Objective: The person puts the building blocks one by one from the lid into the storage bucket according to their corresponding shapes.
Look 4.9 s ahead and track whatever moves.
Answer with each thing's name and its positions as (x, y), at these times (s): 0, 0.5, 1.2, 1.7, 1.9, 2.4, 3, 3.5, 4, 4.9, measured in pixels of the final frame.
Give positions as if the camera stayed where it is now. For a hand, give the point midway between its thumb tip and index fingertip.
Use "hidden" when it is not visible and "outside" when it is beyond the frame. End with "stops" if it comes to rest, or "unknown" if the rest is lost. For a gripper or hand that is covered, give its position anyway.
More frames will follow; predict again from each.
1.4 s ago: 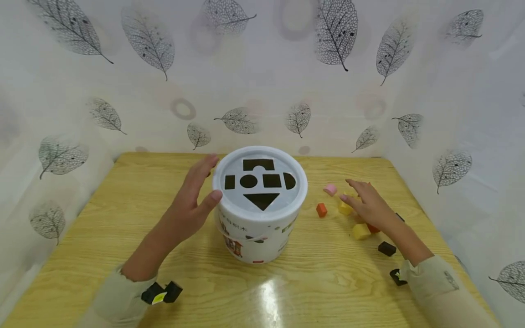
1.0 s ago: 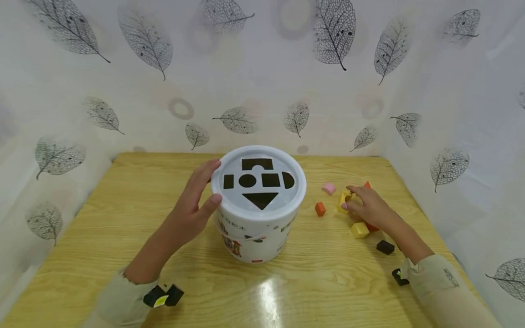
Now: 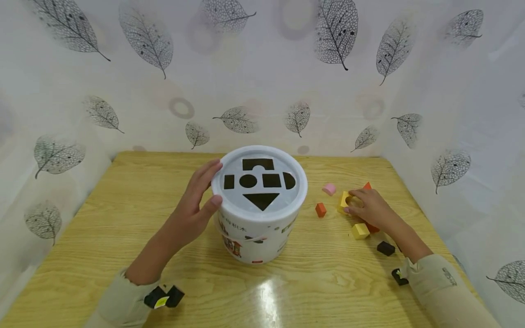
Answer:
yellow arch block: (344, 201) (343, 201) (343, 202) (342, 206) (342, 206) (341, 202) (342, 200) (338, 196) (333, 186) (317, 150)
right hand: (346, 201) (346, 202) (344, 201) (345, 203) (345, 203) (347, 204) (348, 202) (344, 197) (341, 186) (327, 153)

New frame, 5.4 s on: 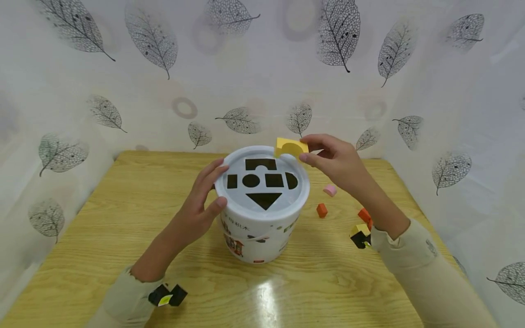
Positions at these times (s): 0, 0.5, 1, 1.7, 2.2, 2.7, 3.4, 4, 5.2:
yellow arch block: (291, 147) (265, 154) (260, 158) (260, 158) hidden hidden hidden hidden hidden
small orange rectangular block: (322, 210) (322, 210) (322, 210) (322, 210) (322, 210) (322, 210) (322, 210) (322, 210) (330, 183)
right hand: (301, 149) (273, 156) (268, 159) (267, 160) (274, 156) (311, 152) (327, 188) (322, 206) (330, 179)

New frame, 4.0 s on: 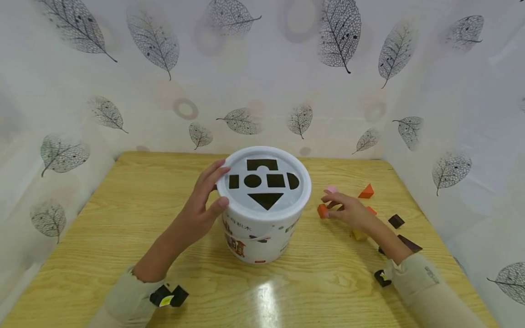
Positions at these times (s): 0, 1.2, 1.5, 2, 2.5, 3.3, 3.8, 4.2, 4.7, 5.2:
small orange rectangular block: (322, 210) (331, 183) (326, 170) (297, 162) (264, 166) (236, 172) (232, 176) hidden hidden hidden
right hand: (323, 207) (331, 179) (328, 167) (299, 159) (264, 164) (235, 170) (230, 174) (233, 175) (271, 160) (319, 162)

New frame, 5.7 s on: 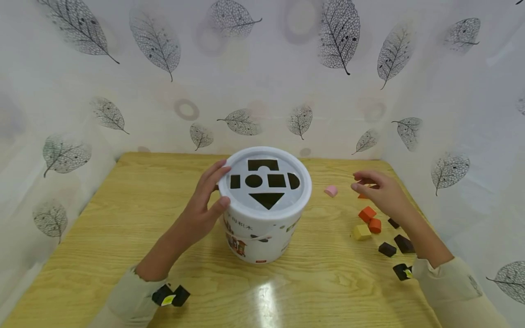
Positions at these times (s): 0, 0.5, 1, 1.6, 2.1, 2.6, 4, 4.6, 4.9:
orange cube block: (367, 214) (367, 214) (367, 214) (367, 214) (367, 212) (364, 201) (298, 165) (278, 174) (277, 177)
right hand: (353, 180) (368, 199) (369, 210) (367, 213) (369, 208) (367, 198) (301, 162) (281, 172) (280, 174)

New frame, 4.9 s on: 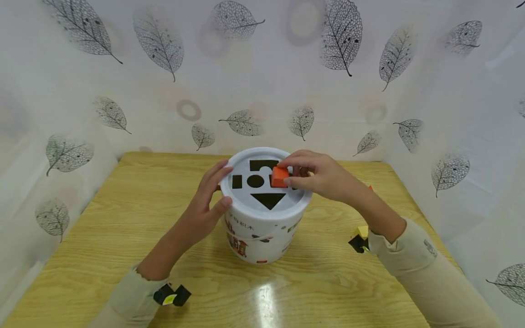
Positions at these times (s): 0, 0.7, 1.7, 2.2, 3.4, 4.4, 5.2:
orange cylinder block: (376, 228) (376, 228) (376, 228) (376, 228) (375, 227) (368, 211) (337, 188)
right hand: (282, 175) (296, 167) (369, 200) (377, 217) (374, 224) (364, 208) (333, 187)

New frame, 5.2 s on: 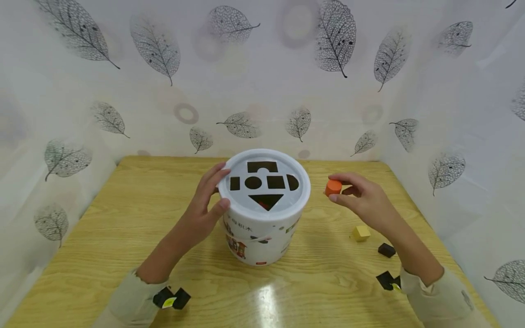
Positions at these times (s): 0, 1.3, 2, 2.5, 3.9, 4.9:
orange cylinder block: (333, 188) (275, 170) (258, 175) (253, 177) hidden hidden
right hand: (330, 187) (271, 172) (255, 175) (249, 177) (355, 169) (364, 187)

